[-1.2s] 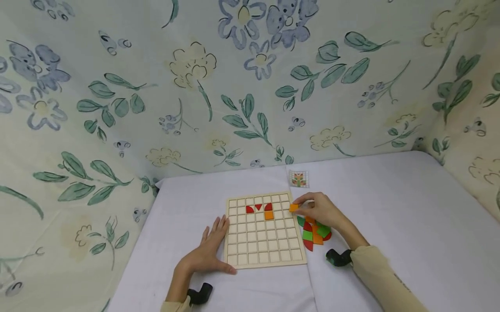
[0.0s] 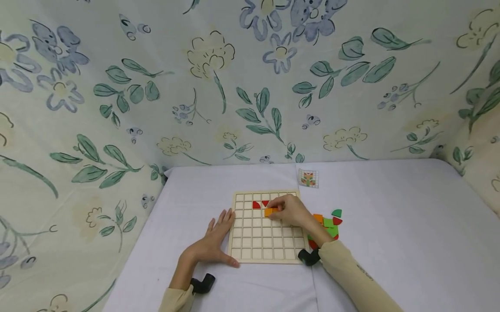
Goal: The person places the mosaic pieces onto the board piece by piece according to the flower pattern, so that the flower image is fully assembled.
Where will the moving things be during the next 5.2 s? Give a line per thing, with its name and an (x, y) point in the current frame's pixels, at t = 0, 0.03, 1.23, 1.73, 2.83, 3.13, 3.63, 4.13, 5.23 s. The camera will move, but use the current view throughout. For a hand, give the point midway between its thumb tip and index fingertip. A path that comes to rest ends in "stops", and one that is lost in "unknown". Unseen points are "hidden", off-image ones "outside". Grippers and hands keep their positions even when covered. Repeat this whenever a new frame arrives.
orange square tile: (318, 218) (318, 218) (318, 218) hidden (318, 218) (317, 215) (316, 213) (290, 211) (259, 215)
right hand: (273, 213) (273, 213) (270, 214) (285, 209) (324, 220) (322, 218) (322, 214) (294, 213) (263, 217)

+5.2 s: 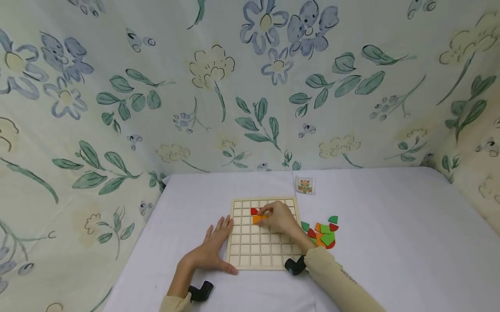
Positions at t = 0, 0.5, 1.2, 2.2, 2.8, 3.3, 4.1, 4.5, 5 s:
right hand: (261, 222) (260, 223) (261, 222) (320, 230) (322, 234) (327, 235) (327, 233) (327, 231) (326, 229)

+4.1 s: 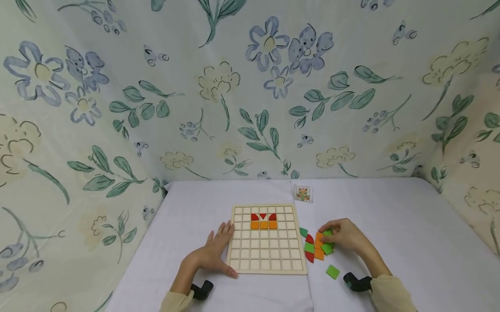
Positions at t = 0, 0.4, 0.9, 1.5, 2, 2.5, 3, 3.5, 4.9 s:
orange square tile: (320, 237) (318, 232) (317, 231) (316, 229) (313, 228) (295, 229) (272, 231) (266, 233) (263, 233)
right hand: (324, 238) (324, 235) (323, 234) (323, 232) (318, 231) (298, 231) (277, 232) (272, 234) (271, 233)

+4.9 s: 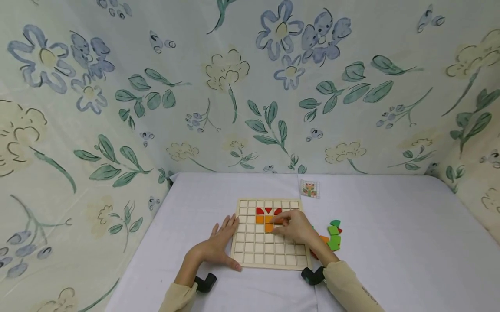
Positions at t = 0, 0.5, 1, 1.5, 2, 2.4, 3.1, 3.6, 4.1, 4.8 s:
teal quarter-circle tile: (310, 229) (310, 229) (310, 229) (310, 229) (310, 229) (310, 227) (310, 224) (311, 223) (305, 225) (283, 228)
right hand: (276, 229) (308, 222) (332, 225) (324, 228) (316, 230) (313, 230) (317, 226) (316, 225) (310, 226) (287, 228)

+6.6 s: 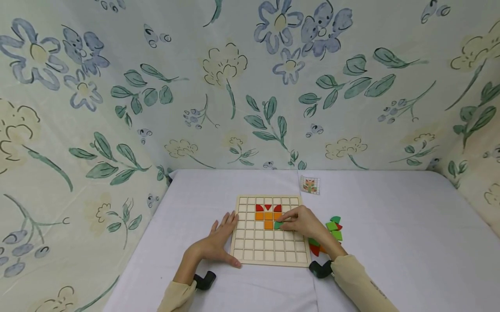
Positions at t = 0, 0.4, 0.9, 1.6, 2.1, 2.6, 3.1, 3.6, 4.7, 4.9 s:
teal quarter-circle tile: (336, 219) (336, 219) (336, 219) (336, 219) (335, 219) (330, 216) (324, 217) (319, 217) stops
right hand: (283, 226) (281, 225) (300, 220) (338, 216) (341, 220) (337, 218) (334, 222) (329, 218) (321, 221) (320, 222)

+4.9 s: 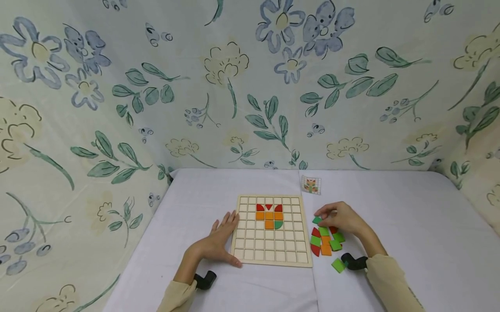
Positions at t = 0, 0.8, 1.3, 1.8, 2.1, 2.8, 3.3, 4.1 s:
teal quarter-circle tile: (317, 220) (316, 214) (315, 215) (311, 213) (293, 216) (263, 224) stops
right hand: (321, 222) (320, 216) (321, 216) (317, 213) (299, 216) (269, 225) stops

